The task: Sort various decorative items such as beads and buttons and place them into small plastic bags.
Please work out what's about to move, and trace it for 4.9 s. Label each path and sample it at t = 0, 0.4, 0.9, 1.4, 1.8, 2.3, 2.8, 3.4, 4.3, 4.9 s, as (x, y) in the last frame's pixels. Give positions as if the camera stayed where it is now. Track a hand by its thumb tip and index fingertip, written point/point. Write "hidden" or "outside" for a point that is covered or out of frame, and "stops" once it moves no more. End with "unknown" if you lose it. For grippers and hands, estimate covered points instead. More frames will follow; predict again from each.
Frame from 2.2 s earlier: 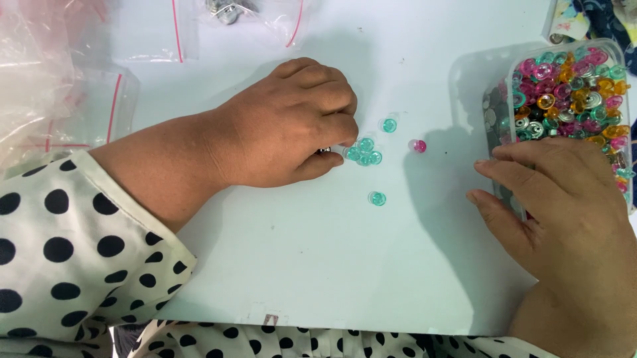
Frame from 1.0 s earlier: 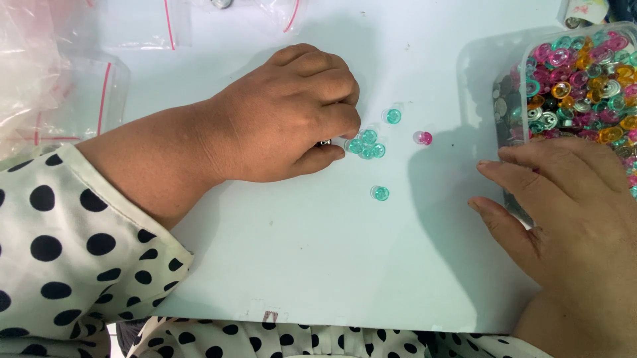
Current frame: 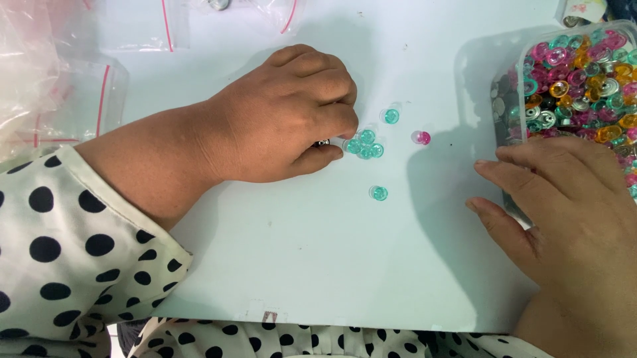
right hand: (472, 193)/(483, 164) (476, 194)/(486, 164) (532, 164)/(537, 149) (436, 183)/(414, 166) (420, 176)/(406, 168) outside outside (596, 144)/(582, 127) (557, 154)/(559, 131) (544, 162)/(546, 138)

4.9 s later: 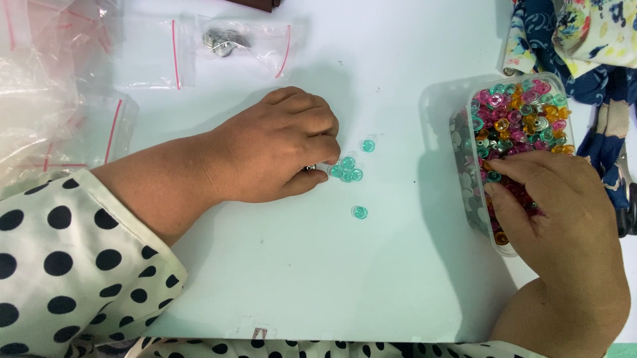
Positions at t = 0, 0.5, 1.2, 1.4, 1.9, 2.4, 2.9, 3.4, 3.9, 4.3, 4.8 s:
right hand: (495, 184)/(495, 164) (494, 187)/(493, 162) (483, 195)/(487, 170) (474, 202)/(488, 167) (521, 176)/(518, 161) (487, 177)/(491, 158) (500, 192)/(495, 170) (502, 180)/(497, 170) (393, 180)/(393, 172) (401, 158)/(400, 155) (382, 168)/(382, 142)

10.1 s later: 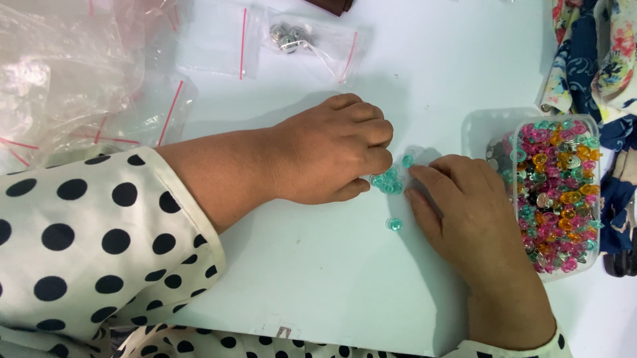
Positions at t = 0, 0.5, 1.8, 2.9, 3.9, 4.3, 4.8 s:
right hand: (413, 189)/(415, 167) (423, 182)/(424, 161) (407, 179)/(403, 165) (394, 188)/(392, 174) (396, 192)/(391, 173) (396, 193)/(391, 173) (406, 202)/(403, 189)

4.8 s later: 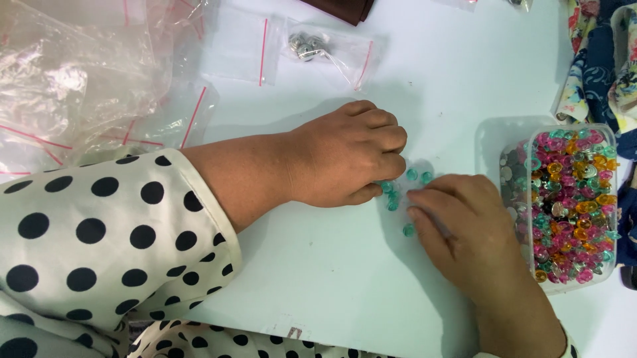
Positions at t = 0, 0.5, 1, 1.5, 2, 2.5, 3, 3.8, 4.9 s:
teal translucent button: (392, 205) (384, 215) (378, 215) stops
right hand: (416, 208)/(413, 195) (412, 228)/(399, 216) (482, 206)/(486, 196) (546, 179)/(542, 161) (548, 177)/(542, 156) (544, 177)/(542, 156) (543, 177)/(541, 154) (540, 181)/(538, 159) (564, 178)/(557, 159)

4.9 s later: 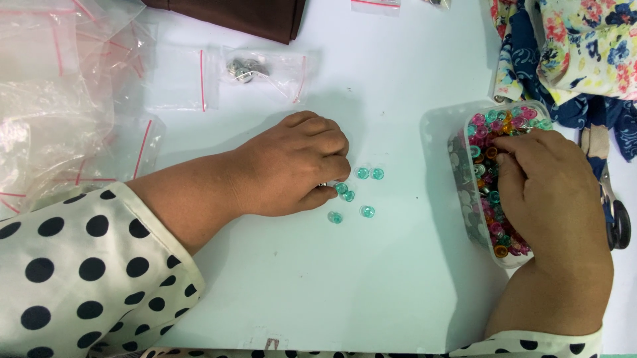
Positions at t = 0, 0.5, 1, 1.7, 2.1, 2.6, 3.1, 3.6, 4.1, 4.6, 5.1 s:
right hand: (504, 156)/(496, 139) (500, 155)/(496, 140) (497, 155)/(494, 142) (497, 154)/(494, 139) (499, 165)/(492, 148) (508, 171)/(501, 157) (503, 171)/(494, 153) (498, 199)/(493, 178) (501, 194)/(492, 186) (498, 195)/(488, 185) (501, 195)/(487, 179)

